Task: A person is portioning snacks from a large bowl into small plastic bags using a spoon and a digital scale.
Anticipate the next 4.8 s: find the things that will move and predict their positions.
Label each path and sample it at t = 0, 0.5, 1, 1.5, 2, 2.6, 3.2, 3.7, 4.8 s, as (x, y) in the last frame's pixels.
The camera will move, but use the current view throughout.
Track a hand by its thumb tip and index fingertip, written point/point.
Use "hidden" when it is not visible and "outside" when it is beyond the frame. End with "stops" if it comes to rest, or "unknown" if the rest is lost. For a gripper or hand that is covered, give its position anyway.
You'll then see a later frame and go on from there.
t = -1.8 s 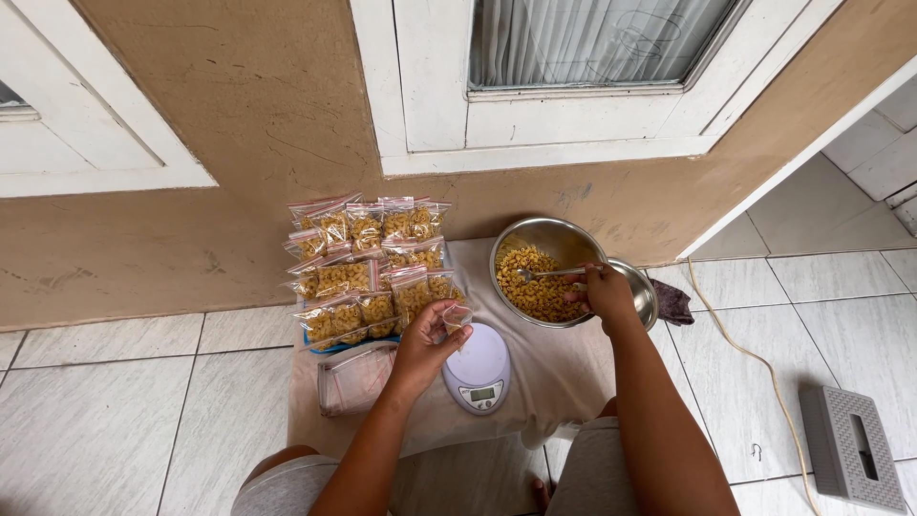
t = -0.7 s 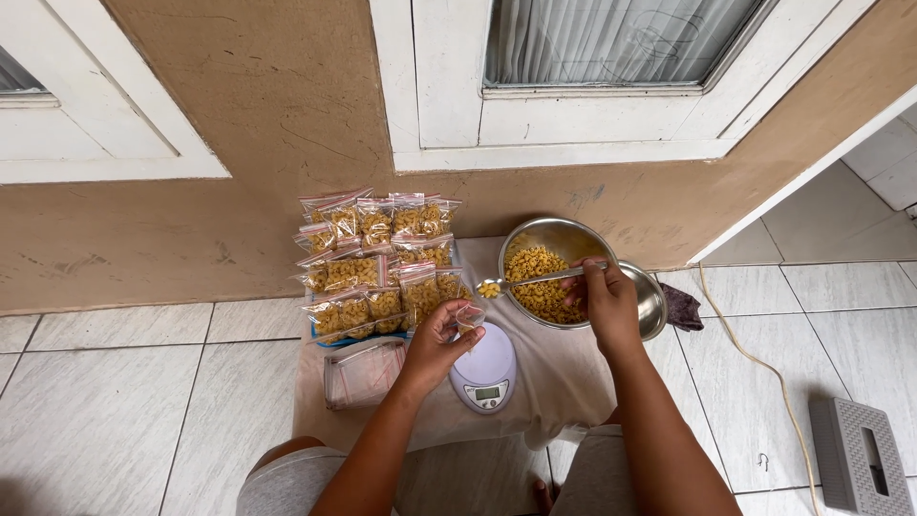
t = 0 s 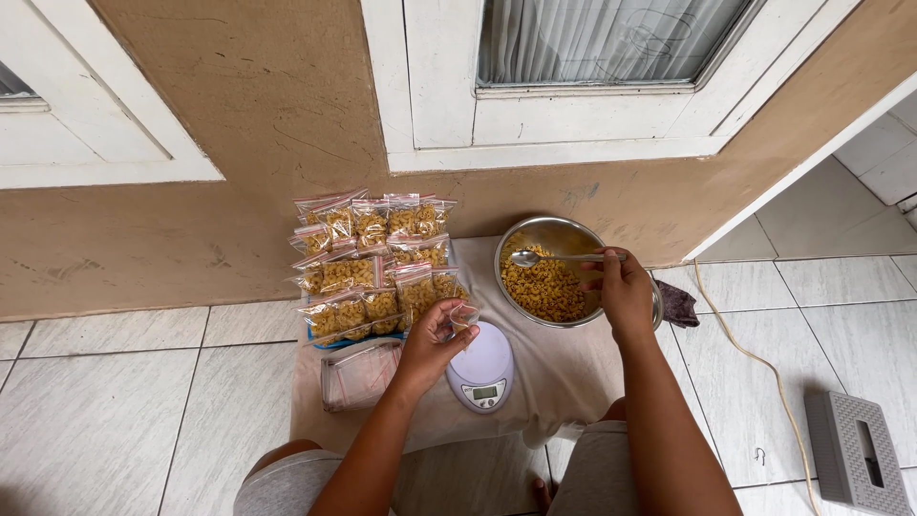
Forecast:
long metal spoon: (560, 258) (560, 275) (560, 272) (525, 280) (557, 257) (554, 278) (556, 273) (521, 282) (551, 273)
right hand: (612, 254)/(594, 253) (600, 270)/(587, 271) (608, 265)/(595, 269) (582, 265)/(561, 266) (612, 256)/(591, 253) (593, 270)/(588, 275) (605, 264)/(591, 267) (578, 270)/(557, 271) (596, 266)/(585, 269)

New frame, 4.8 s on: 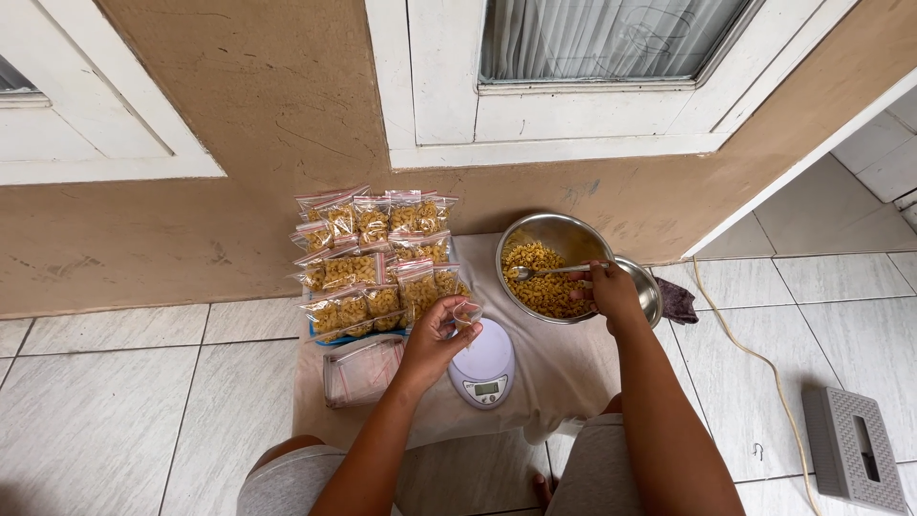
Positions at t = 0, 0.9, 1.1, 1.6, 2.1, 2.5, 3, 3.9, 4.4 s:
long metal spoon: (552, 269) (527, 269) (559, 250) (556, 272) (553, 271) (555, 263) (550, 255) (567, 281) (567, 281)
small clear zip bag: (463, 317) (464, 316) (464, 317) (463, 316) (464, 318) (466, 319) (466, 318) (469, 327) (480, 344)
left hand: (483, 331)/(471, 302) (483, 331)/(471, 303) (482, 330)/(470, 302) (483, 330)/(471, 302) (484, 333)/(471, 303) (485, 334)/(473, 304) (484, 334)/(473, 303) (459, 312)/(486, 303) (473, 325)/(475, 316)
right hand: (596, 262)/(585, 265) (582, 258)/(562, 259) (613, 247)/(594, 246) (588, 266)/(578, 268) (599, 264)/(590, 267) (609, 253)/(590, 254) (605, 252)/(584, 250) (503, 318)/(499, 291) (500, 321)/(495, 319)

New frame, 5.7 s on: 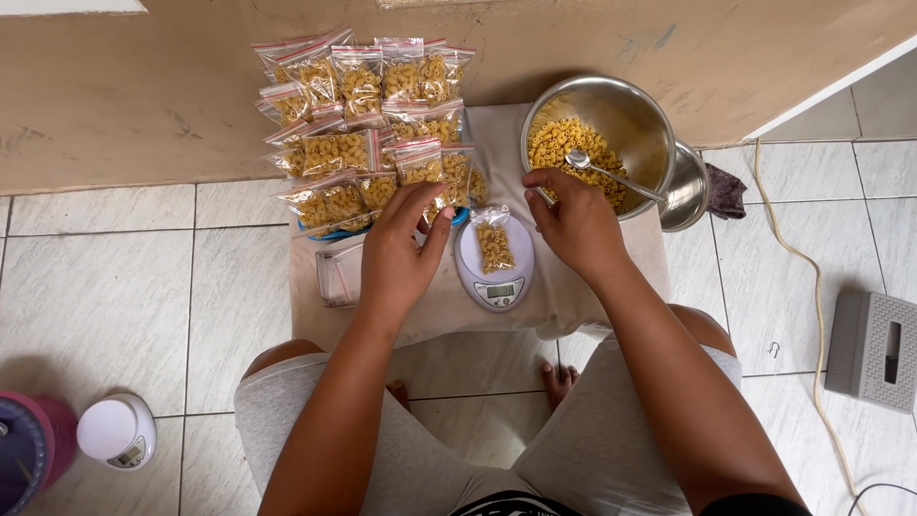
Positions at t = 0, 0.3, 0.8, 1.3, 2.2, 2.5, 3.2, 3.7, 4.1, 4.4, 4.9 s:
long metal spoon: (616, 178) (616, 178) (616, 178) (616, 178) (616, 178) (616, 178) (616, 178) (616, 178) (627, 134) (594, 170) (548, 193)
small clear zip bag: (494, 241) (494, 241) (494, 241) (494, 241) (488, 243) (477, 217) (462, 223) stops
left hand: (451, 211)/(449, 185) (454, 213)/(448, 184) (453, 213)/(448, 181) (452, 213)/(447, 181) (467, 229)/(459, 213) (488, 239)/(460, 183) (493, 235)/(457, 198) (499, 241)/(464, 203) (494, 240)/(465, 205) stops
right hand: (539, 198)/(527, 185) (534, 199)/(523, 188) (537, 198)/(526, 186) (525, 202)/(516, 189) (507, 217)/(498, 203) (500, 220)/(486, 198) (559, 178)/(565, 156) (628, 184)/(640, 183) (653, 147)/(648, 135) (642, 149)/(625, 151) (588, 171)/(575, 180)

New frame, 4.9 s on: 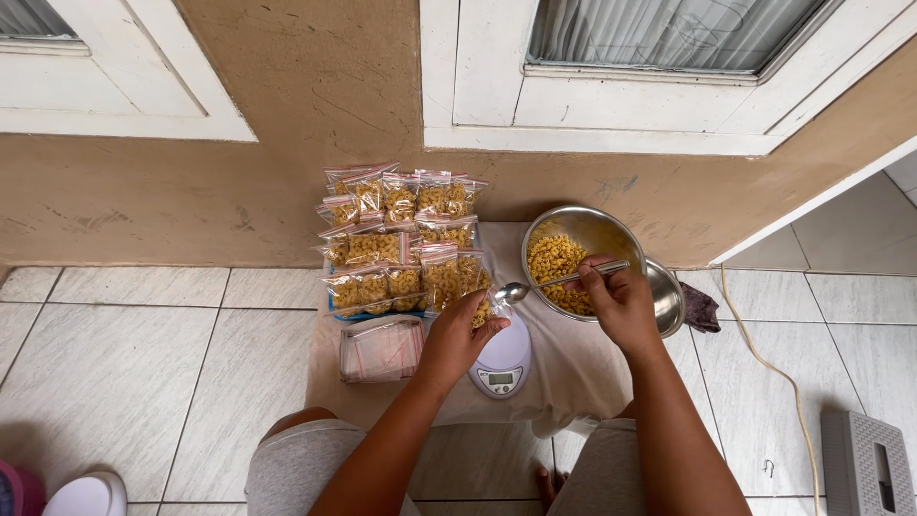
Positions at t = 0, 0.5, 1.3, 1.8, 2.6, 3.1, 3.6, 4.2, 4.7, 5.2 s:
long metal spoon: (559, 280) (546, 286) (547, 278) (545, 272) (602, 245) (619, 272) (611, 281) stops
small clear zip bag: (487, 308) (490, 311) (488, 308) (482, 301) (475, 298) (484, 309) (496, 319) (501, 332) stops
left hand: (506, 321)/(486, 294) (506, 324)/(486, 294) (505, 322)/(485, 293) (501, 313)/(478, 286) (499, 308)/(469, 283) (483, 303)/(479, 302) (485, 303)/(491, 301) (484, 319)/(489, 314) (482, 310)/(479, 294) (478, 301)/(474, 285)
right hand: (584, 272)/(574, 279) (565, 280)/(555, 287) (576, 268)/(564, 271) (578, 263)/(566, 265) (628, 251)/(620, 251) (636, 273)/(636, 272) (606, 270)/(622, 260) (515, 317)/(514, 316) (519, 309)/(510, 292) (520, 301)/(512, 284)

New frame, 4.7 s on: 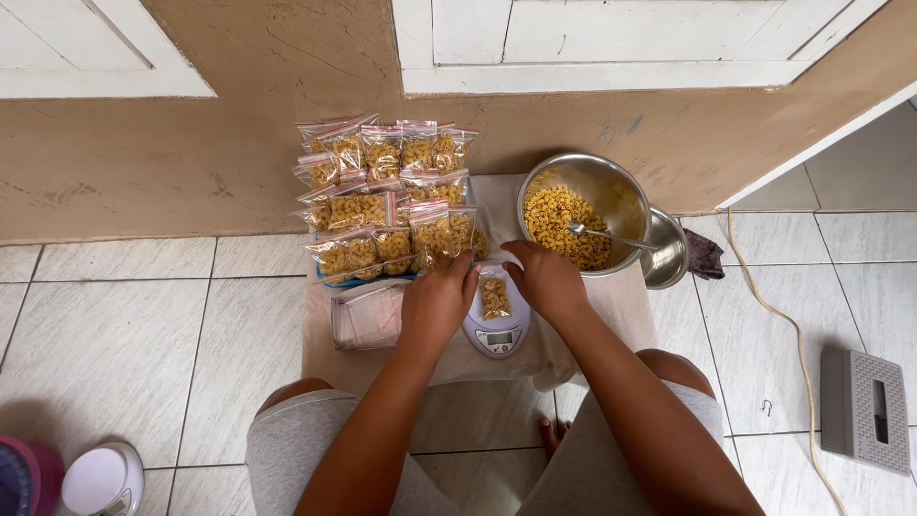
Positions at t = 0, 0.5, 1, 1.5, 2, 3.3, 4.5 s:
right hand: (514, 268)/(505, 250) (516, 260)/(506, 242) (516, 263)/(507, 243) (512, 268)/(502, 249) (510, 266)/(500, 249) (489, 267)/(485, 260) (491, 266)/(485, 261)

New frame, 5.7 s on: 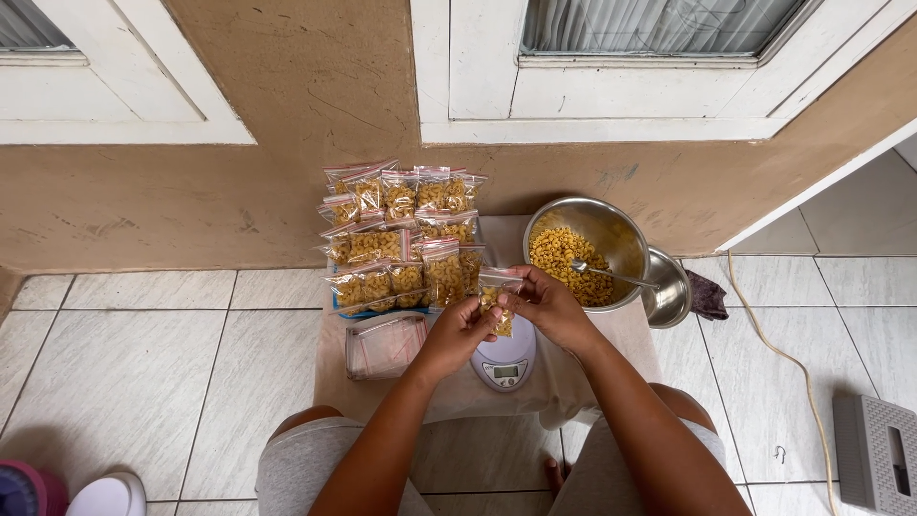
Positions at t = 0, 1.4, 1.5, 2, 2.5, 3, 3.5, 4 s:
small clear zip bag: (497, 302) (499, 297) (495, 302) (494, 304) (490, 313) (486, 305) (397, 219) (426, 218)
left hand: (496, 311)/(495, 320) (493, 302)/(493, 295) (488, 304)/(490, 301) (491, 306)/(491, 301) (493, 306)/(492, 314) (482, 302)/(482, 300) (395, 216)/(390, 214) (427, 215)/(415, 219)
right hand: (498, 298)/(501, 276) (505, 289)/(511, 256) (517, 278)/(513, 260) (502, 300)/(507, 263) (504, 303)/(505, 269) (509, 288)/(508, 262) (513, 278)/(507, 258) (508, 278)/(503, 260)

